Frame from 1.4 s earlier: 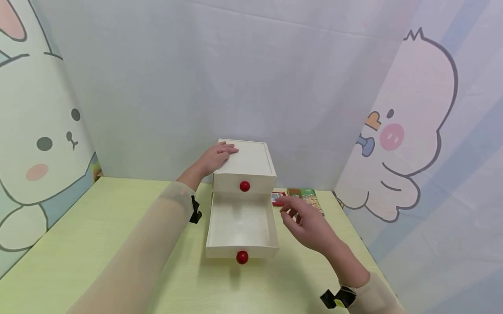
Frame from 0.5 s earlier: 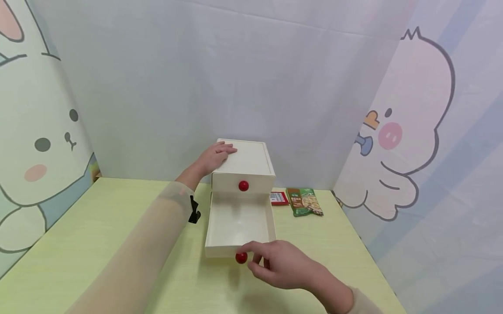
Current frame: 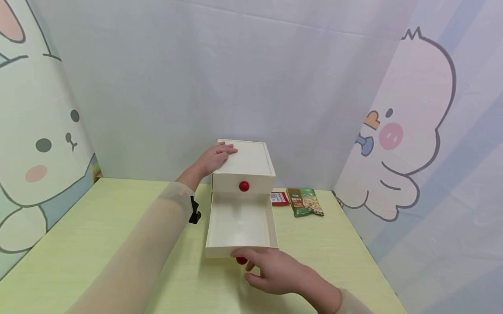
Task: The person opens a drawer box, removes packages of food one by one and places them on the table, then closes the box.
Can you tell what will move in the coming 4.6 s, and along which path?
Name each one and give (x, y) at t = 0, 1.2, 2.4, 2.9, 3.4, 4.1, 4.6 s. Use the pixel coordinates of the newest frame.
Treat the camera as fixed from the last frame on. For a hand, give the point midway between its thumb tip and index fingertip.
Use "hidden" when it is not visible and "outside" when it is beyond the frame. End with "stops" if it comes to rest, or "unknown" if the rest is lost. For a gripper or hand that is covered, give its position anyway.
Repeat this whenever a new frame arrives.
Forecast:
white drawer with red knob: (241, 251) (242, 250) (241, 241) (242, 237) (242, 233) (242, 226) (241, 220)
right hand: (237, 271) (235, 265) (235, 253) (235, 249) (234, 243) (234, 235) (234, 229)

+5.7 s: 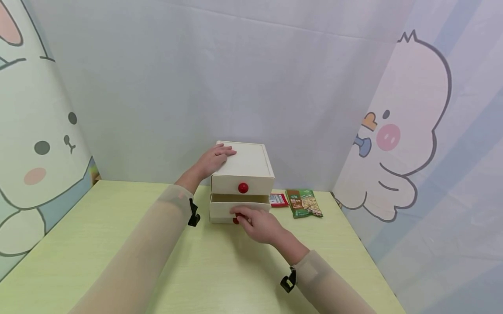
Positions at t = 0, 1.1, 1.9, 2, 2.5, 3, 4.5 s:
white drawer with red knob: (234, 219) (234, 219) (234, 219) (234, 219) (237, 217) (237, 217) (237, 233)
right hand: (233, 219) (233, 209) (233, 225) (234, 225) (232, 226) (231, 226) (232, 246)

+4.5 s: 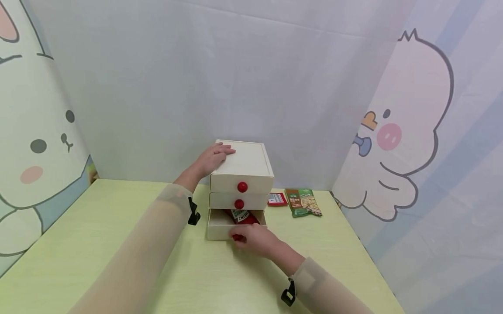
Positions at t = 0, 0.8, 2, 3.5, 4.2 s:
white drawer with red knob: (237, 233) (237, 238) (237, 248) (237, 260) (237, 263)
right hand: (232, 245) (232, 250) (231, 262) (231, 279) (231, 282)

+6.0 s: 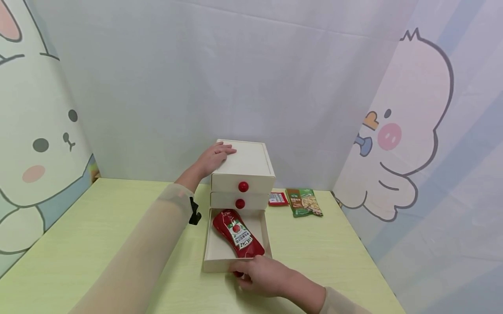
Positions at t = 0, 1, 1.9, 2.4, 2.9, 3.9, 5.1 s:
red ketchup pouch: (239, 233) (239, 233) (239, 233) (238, 233) (238, 233) (239, 230) (260, 237)
right hand: (231, 285) (236, 239) (237, 239) (233, 241) (232, 243) (232, 237) (253, 241)

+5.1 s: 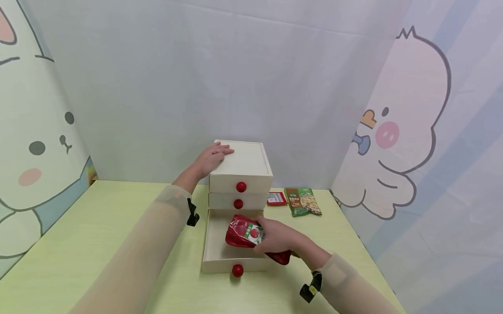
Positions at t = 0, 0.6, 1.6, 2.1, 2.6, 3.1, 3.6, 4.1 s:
red ketchup pouch: (259, 237) (282, 238) (294, 228) stops
right hand: (252, 241) (276, 243) (292, 229) (291, 229) (290, 227) (289, 218) (277, 221) (255, 236)

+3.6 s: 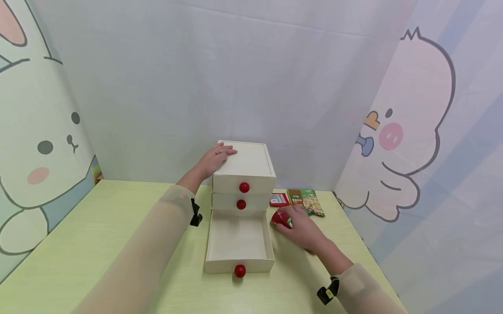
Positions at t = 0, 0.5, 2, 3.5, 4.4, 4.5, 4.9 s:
white drawer with red knob: (240, 266) (240, 266) (240, 266) (239, 264) (240, 250) stops
right hand: (279, 222) (256, 237) (232, 288) (235, 279) (235, 263) stops

